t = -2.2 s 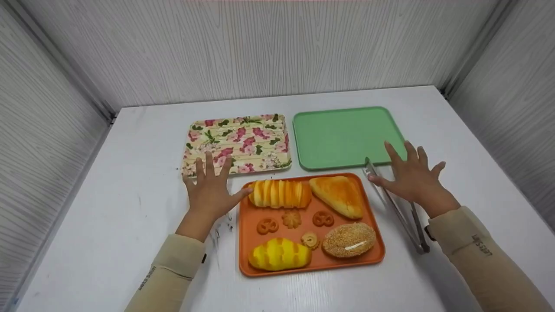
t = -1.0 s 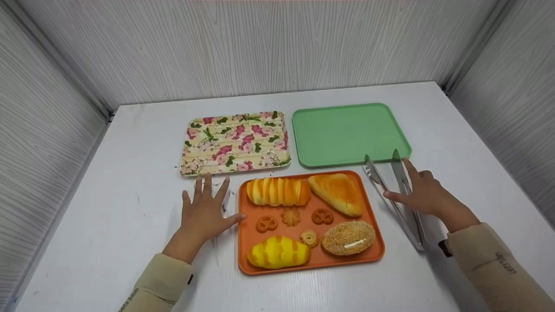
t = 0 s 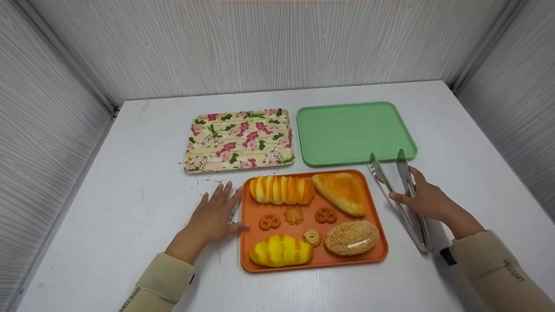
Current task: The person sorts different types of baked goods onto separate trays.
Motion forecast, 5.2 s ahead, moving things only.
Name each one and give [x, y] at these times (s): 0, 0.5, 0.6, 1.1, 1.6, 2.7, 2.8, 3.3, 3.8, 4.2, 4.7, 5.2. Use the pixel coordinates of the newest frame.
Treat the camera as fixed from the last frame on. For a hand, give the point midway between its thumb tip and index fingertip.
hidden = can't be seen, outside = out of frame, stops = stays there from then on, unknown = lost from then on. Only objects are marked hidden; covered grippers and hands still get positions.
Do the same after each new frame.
metal tongs: [405, 198] [406, 198] [408, 198] [419, 190] [414, 187] [390, 196] [388, 198] [386, 199] [386, 195] [391, 183] [394, 154] [399, 134]
triangular golden bread: [343, 192] [343, 192] [343, 192] [343, 192] [343, 192] [343, 192] [343, 192] [343, 192] [343, 190] [346, 176] [352, 145] [364, 123]
right hand: [396, 176] [397, 176] [398, 176] [408, 168] [398, 168] [370, 185] [368, 187] [365, 188] [368, 187] [372, 173] [376, 143] [386, 121]

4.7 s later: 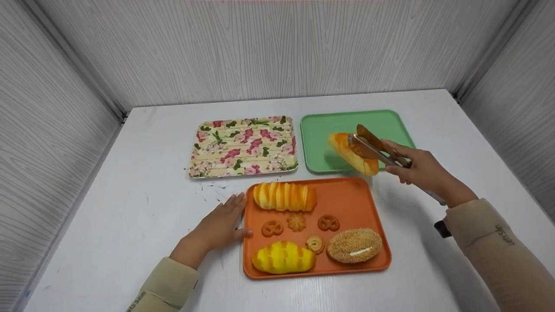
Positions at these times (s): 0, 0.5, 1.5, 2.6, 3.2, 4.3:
metal tongs: [396, 162] [401, 142] [404, 139] [410, 139] [402, 148] [405, 205]
triangular golden bread: [355, 153] [367, 131] [383, 127] [387, 130] stops
right hand: [379, 151] [388, 129] [396, 124] [402, 124] [395, 138] [392, 201]

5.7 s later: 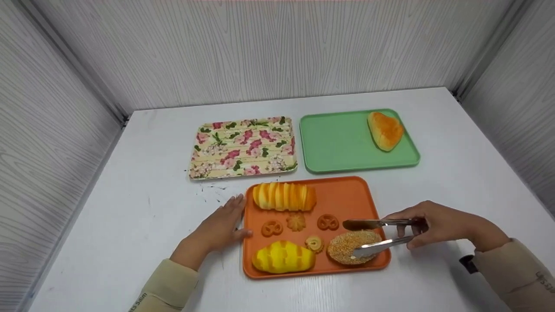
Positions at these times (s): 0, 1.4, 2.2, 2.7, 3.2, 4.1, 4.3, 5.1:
metal tongs: [403, 234] [409, 164] [400, 157] [397, 156] [403, 151] [372, 154] [359, 164] [343, 190]
oval sesame bun: [354, 247] [362, 162] [358, 152] stops
right hand: [392, 229] [398, 163] [388, 150] [385, 148] [391, 143] [356, 145] [343, 156] [325, 184]

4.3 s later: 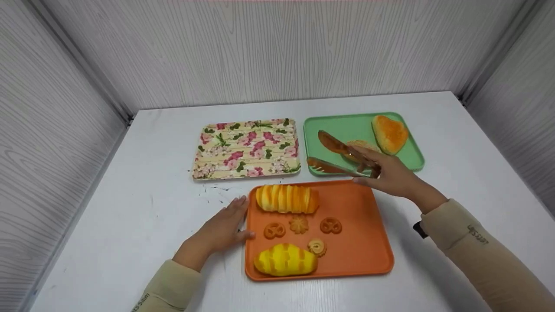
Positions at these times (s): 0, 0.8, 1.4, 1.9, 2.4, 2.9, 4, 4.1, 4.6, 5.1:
metal tongs: [363, 168] [347, 194] [346, 196] [348, 194] [354, 183] [363, 161] [391, 135] stops
orange ridged bread loaf: [287, 199] [287, 199] [287, 199] [288, 198] [293, 184] [303, 154] [346, 121] [346, 122] [349, 125] [351, 129]
right hand: [348, 159] [329, 187] [327, 192] [329, 190] [335, 179] [349, 154] [380, 126] stops

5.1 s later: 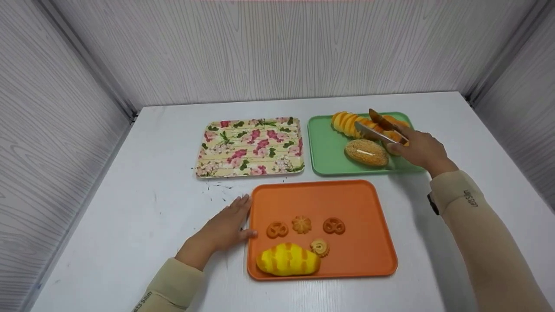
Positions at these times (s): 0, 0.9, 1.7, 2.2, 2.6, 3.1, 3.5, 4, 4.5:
metal tongs: [397, 139] [398, 134] [359, 192] [344, 236] [340, 250] [340, 253] [345, 244] [351, 203] [356, 170]
yellow striped bread roll: [288, 259] [288, 259] [288, 259] [288, 259] [288, 259] [287, 259] [290, 247] [294, 198] [314, 155]
right hand: [385, 129] [389, 121] [342, 185] [325, 228] [320, 244] [320, 249] [324, 238] [334, 199] [345, 162]

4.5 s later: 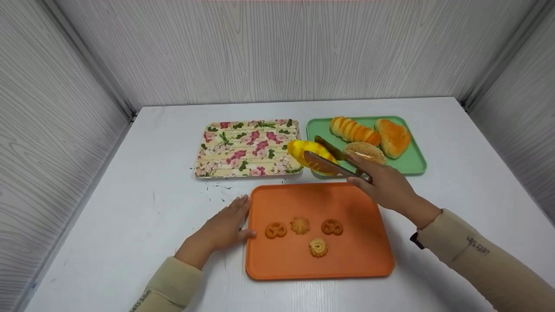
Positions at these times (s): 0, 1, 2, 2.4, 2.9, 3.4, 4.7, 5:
metal tongs: [355, 172] [365, 172] [364, 174] [368, 198] [374, 212] [376, 221] [367, 211] [353, 199]
yellow striped bread roll: [313, 156] [331, 157] stops
brown pretzel cookie: [332, 227] [332, 227] [332, 227] [332, 227] [332, 227] [332, 227] [320, 214] [309, 201]
right hand: [344, 163] [352, 160] [352, 165] [351, 191] [356, 208] [359, 218] [350, 209] [337, 196]

